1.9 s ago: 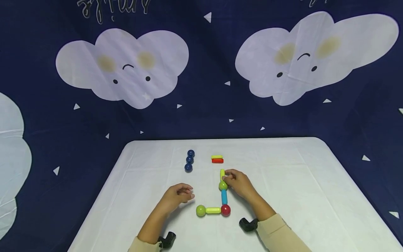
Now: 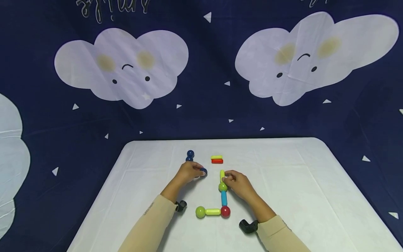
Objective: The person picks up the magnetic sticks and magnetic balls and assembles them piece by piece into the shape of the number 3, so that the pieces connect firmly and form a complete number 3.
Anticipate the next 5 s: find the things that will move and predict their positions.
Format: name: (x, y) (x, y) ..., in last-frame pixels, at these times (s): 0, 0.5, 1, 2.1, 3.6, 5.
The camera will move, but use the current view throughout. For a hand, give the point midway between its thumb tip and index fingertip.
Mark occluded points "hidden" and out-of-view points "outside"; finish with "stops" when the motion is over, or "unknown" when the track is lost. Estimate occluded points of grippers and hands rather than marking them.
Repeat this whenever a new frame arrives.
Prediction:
dark blue magnetic ball: (203, 172) (214, 170) (220, 167) stops
left hand: (204, 172) (215, 170) (221, 167) (223, 167) (213, 162) (208, 167)

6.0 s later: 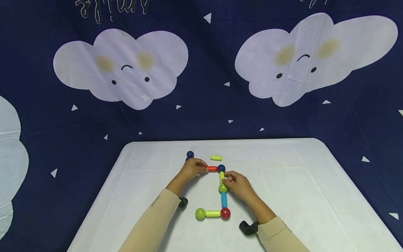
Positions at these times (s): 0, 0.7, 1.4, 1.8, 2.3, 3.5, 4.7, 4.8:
dark blue magnetic ball: hidden hidden hidden hidden (190, 162) (195, 166) (201, 169) (201, 169)
left hand: (208, 169) (208, 169) (208, 169) (204, 163) (193, 156) (195, 166) (202, 168) (202, 168)
right hand: (224, 178) (226, 174) (222, 166) stops

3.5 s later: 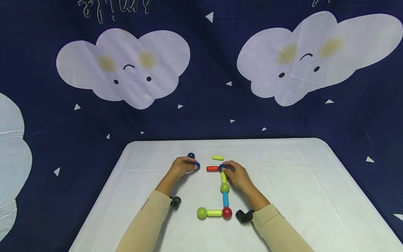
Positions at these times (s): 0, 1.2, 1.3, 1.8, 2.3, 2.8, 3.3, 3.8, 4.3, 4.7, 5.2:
yellow-green magnetic stick: (218, 157) (218, 157) (218, 157) (218, 157) (218, 157) (218, 157) (216, 158) (208, 160) (201, 160) (198, 162) (207, 181)
left hand: (197, 165) (204, 168) (204, 168) (204, 163) (209, 157) (216, 157) (214, 160) (205, 163) (198, 162) (195, 164) (203, 181)

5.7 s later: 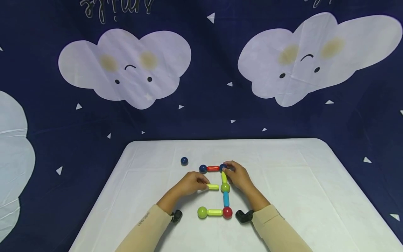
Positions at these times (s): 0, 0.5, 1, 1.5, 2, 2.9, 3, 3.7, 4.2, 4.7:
dark blue magnetic ball: (184, 161) (184, 161) (184, 161) (184, 161) (184, 161) (184, 161) (184, 161) (184, 161) (184, 162) (187, 170)
left hand: (209, 187) (211, 188) (211, 188) (211, 188) (211, 188) (199, 173) (195, 169) (182, 160) (186, 161) (190, 169)
right hand: (224, 166) (224, 166) (224, 166) (228, 170) (227, 182) (226, 187) stops

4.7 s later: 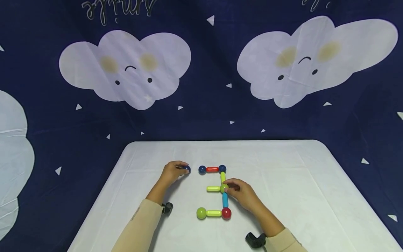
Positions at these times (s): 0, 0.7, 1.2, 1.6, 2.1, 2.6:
dark blue magnetic ball: (187, 169) (194, 181) (198, 186) (201, 187) stops
left hand: (189, 170) (195, 180) (199, 185) (202, 185) stops

